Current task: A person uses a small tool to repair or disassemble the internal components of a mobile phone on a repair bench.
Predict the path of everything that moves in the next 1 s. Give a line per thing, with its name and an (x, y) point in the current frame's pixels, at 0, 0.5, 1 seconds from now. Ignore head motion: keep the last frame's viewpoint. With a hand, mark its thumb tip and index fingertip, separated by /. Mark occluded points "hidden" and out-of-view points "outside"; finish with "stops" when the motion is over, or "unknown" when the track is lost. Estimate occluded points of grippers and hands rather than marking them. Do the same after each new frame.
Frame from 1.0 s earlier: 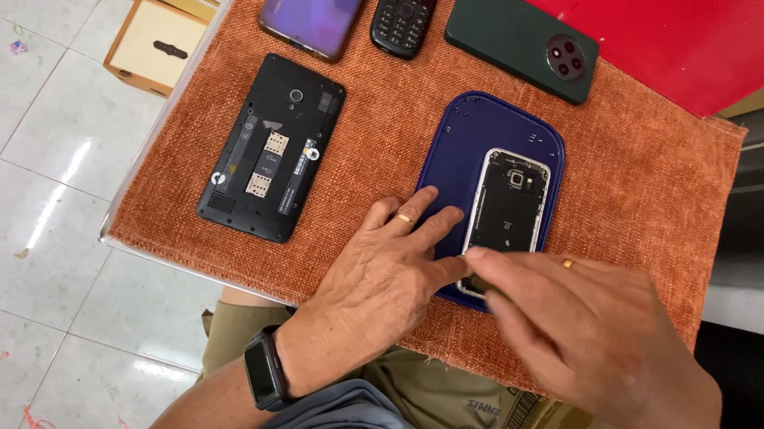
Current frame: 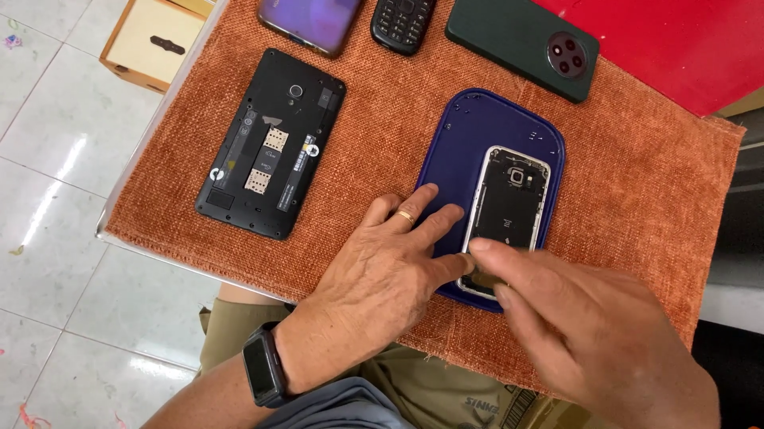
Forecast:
small brass-colored screwdriver: (485, 279) (510, 279) (504, 288)
right hand: (507, 290)/(487, 246) (486, 278)/(495, 235) (496, 291)/(493, 247)

